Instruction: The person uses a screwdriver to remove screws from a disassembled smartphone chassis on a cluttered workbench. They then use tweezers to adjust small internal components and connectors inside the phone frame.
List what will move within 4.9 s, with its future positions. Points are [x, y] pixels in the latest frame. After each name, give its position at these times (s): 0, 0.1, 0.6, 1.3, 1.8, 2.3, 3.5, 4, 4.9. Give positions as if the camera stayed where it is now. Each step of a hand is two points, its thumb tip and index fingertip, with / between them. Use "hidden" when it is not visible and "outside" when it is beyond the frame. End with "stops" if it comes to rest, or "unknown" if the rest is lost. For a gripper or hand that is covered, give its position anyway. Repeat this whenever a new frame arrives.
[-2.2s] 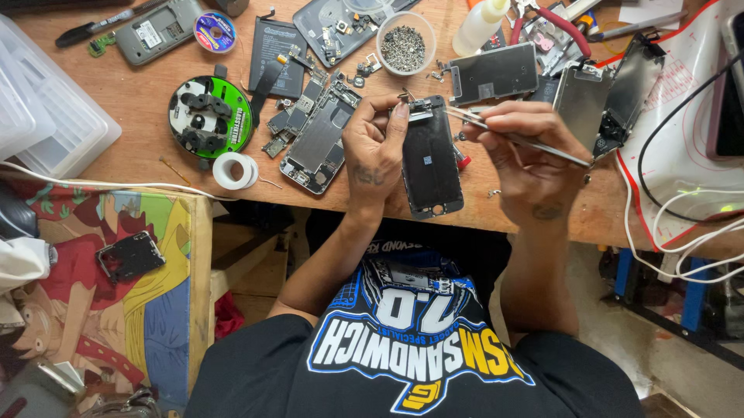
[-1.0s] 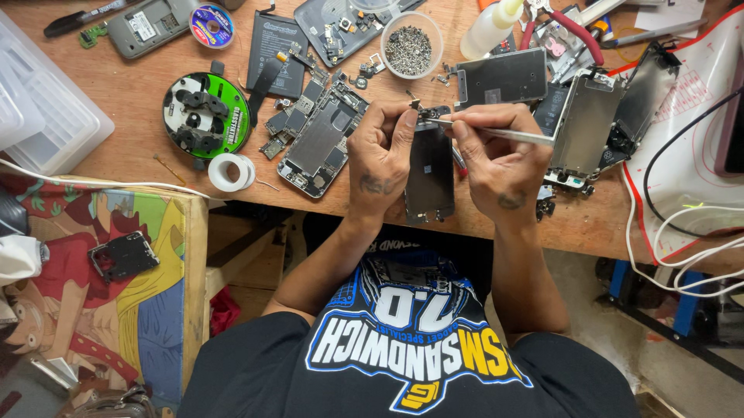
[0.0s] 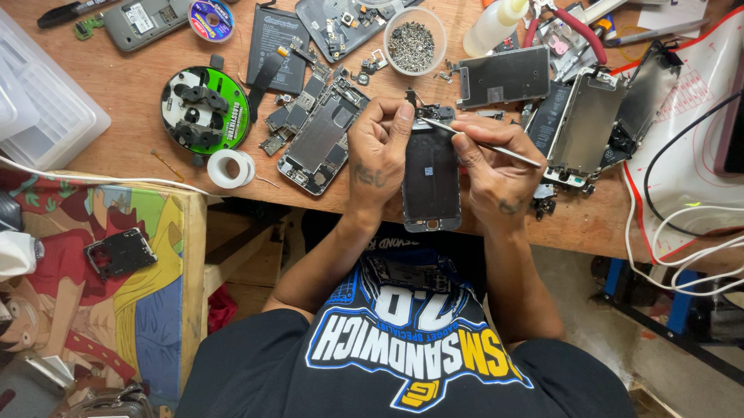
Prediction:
metal tweezers: [481, 142] [488, 142] [496, 136] [472, 147] [470, 147] [485, 144] [474, 151] [477, 146] [482, 145]
right hand: [460, 138]/[470, 132] [463, 136]/[476, 130] [467, 125]/[476, 121] [448, 141]/[462, 140] [447, 144]/[461, 141] [464, 140]/[475, 134] [452, 146]/[464, 144] [457, 143]/[470, 140] [463, 141]/[476, 138]

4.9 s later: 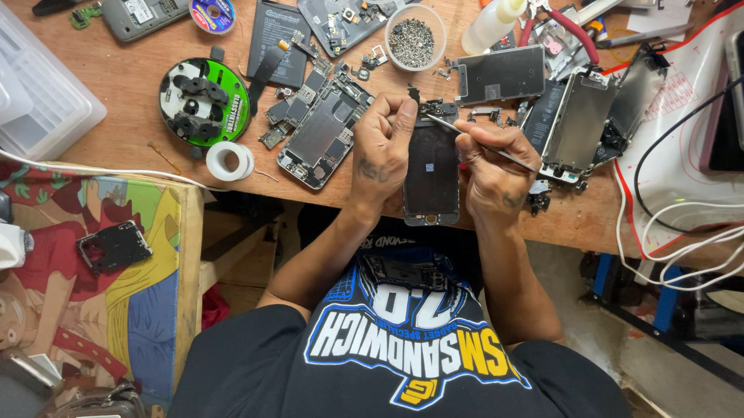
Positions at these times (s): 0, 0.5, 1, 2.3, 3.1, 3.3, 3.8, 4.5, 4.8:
black phone screen panel: [431, 165] [431, 171] [429, 169] [433, 167] [424, 143] [434, 151] [439, 162] [454, 137] [579, 119]
metal tweezers: [481, 143] [500, 131] [480, 145] [482, 115] [525, 142] [535, 141] [497, 132] [518, 134] [650, 140]
small black flex cable: [415, 94] [423, 100] [417, 94] [432, 109] [494, 138] [490, 130] stops
left hand: [413, 103]/[420, 108] [422, 109]/[429, 118] [414, 103]/[423, 112] [423, 108]/[431, 111] [378, 94]/[393, 94] [396, 99]/[410, 98] [401, 104]/[418, 102] [434, 125]/[433, 99] [449, 148]/[455, 136]
right hand: [463, 139]/[475, 136] [471, 134]/[483, 126] [459, 141]/[471, 140] [445, 117]/[454, 105] [495, 148]/[505, 139] [498, 147]/[511, 137] [452, 154]/[472, 126] [474, 149]/[497, 132] [606, 126]/[625, 124]

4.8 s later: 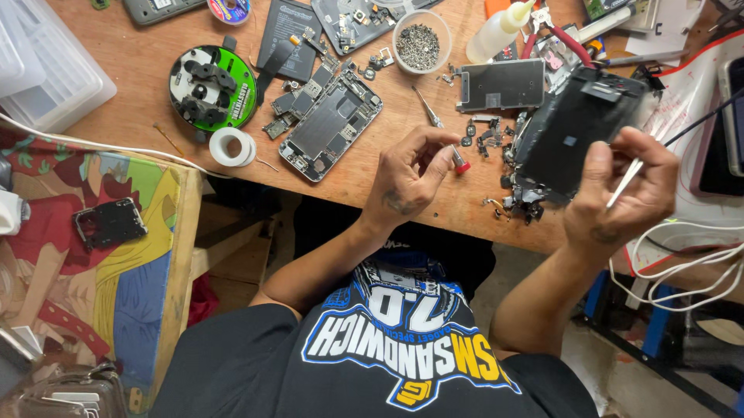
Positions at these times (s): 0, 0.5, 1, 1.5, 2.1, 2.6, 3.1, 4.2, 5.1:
black phone screen panel: [577, 135] [582, 136] [560, 133] stops
metal tweezers: [642, 158] [647, 150] [536, 143] [421, 135] [421, 135] [435, 133] [435, 133] [435, 133] hidden
open smartphone chassis: [330, 125] [330, 125] [339, 126] [357, 131] [361, 131] [366, 119] [377, 133] [384, 143] [406, 143]
red-capped precision screwdriver: [439, 127] [439, 127] [439, 127] [439, 127] [439, 127] [457, 121] [469, 110] [430, 136] [473, 136]
left hand: [451, 152]/[458, 141] [436, 151]/[439, 141] [354, 158]/[331, 121] [375, 163]/[343, 106] [374, 158]/[342, 115] [386, 148]/[349, 105] [365, 148]/[356, 109] [373, 137]/[363, 98] [394, 130]/[380, 82]
right hand: [601, 142]/[620, 141] [602, 145]/[624, 139] [499, 169]/[542, 130] [388, 181]/[408, 148] [409, 169]/[415, 143] [454, 140]/[463, 118] [474, 126]/[475, 113] [430, 136]/[435, 130] [477, 146]/[477, 131]

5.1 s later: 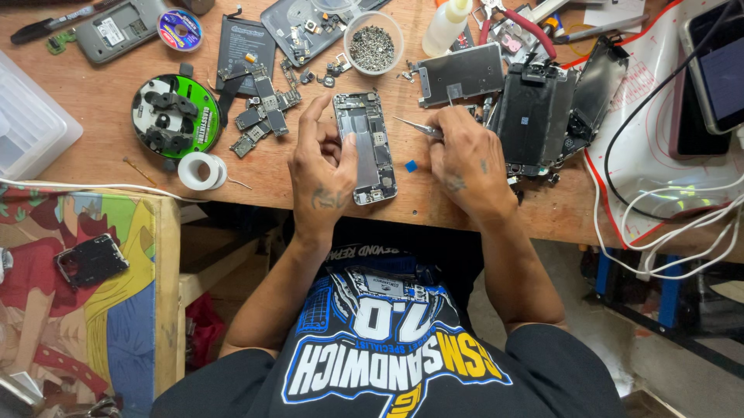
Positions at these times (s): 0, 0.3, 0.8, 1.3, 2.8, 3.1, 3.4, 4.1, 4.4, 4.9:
open smartphone chassis: [365, 147] [364, 145] [362, 144] [365, 143] [347, 151] stops
red-capped precision screwdriver: [432, 131] [435, 129] [408, 101] [410, 107] [389, 89] [394, 96] [397, 94] [392, 98] stops
left hand: [350, 137]/[327, 92] [346, 128]/[332, 90] [343, 137]/[332, 96] [342, 142]/[333, 99] [383, 174]/[363, 103] [379, 168]/[359, 99] [383, 167]/[363, 102] stops
right hand: [437, 141]/[434, 126] [432, 135]/[434, 122] [414, 116]/[405, 79] [403, 148]/[399, 97] [382, 102]/[392, 53] [387, 106]/[398, 62] [392, 104]/[402, 57] [380, 109]/[392, 65] [376, 109]/[395, 65] [389, 107]/[391, 77]

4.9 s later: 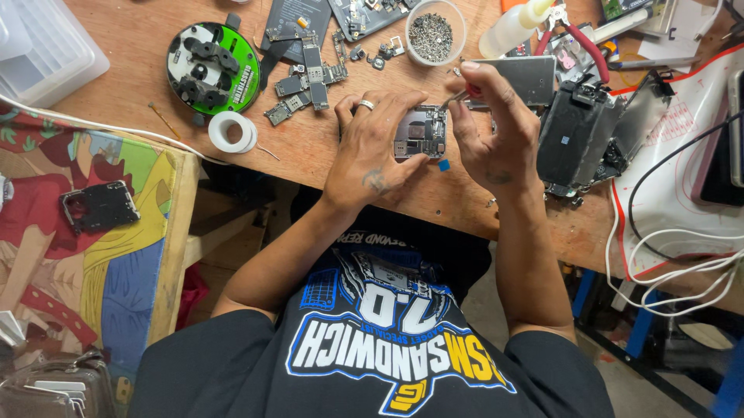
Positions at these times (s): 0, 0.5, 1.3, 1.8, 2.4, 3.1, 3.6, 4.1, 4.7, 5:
red-capped precision screwdriver: [462, 95] [465, 102] [471, 93] [473, 93] [478, 89] [473, 89] [463, 98] [467, 87] [476, 85] [478, 85]
left hand: [428, 160]/[425, 95] [428, 161]/[424, 93] [430, 162]/[425, 94] [429, 162]/[424, 95] [421, 140]/[420, 97] [401, 123]/[420, 97] [401, 123]/[421, 94] [402, 120]/[419, 95] [427, 120]/[422, 106] [441, 117]/[425, 114]
right hand: [453, 102]/[467, 71] [449, 104]/[467, 76] [454, 94]/[482, 53] [468, 95]/[494, 49] [469, 94]/[502, 52] [461, 93]/[491, 53] [446, 114]/[473, 73] [448, 99]/[481, 50] [465, 91]/[508, 49] [466, 89]/[509, 50]

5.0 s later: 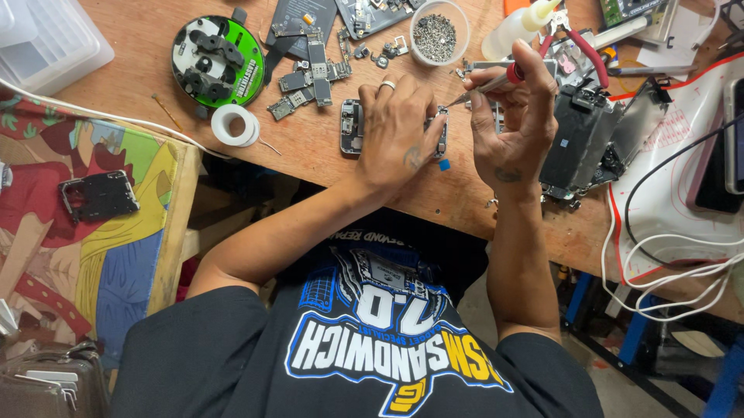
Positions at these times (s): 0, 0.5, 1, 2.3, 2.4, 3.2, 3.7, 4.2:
red-capped precision screwdriver: [485, 87] [479, 86] [477, 87] [472, 94] [474, 90] [481, 91] [478, 96] [467, 105]
left hand: [446, 118]/[430, 114] [438, 123]/[430, 106] [440, 125]/[433, 103] [441, 124]/[431, 102] [440, 123]/[431, 102] [425, 113]/[433, 102] stops
right hand: [472, 92]/[518, 54] [462, 92]/[501, 54] [462, 94]/[498, 52] [460, 90]/[487, 51] [472, 96]/[497, 55] [467, 95]/[500, 56] [464, 101]/[492, 63] [444, 112]/[473, 79]

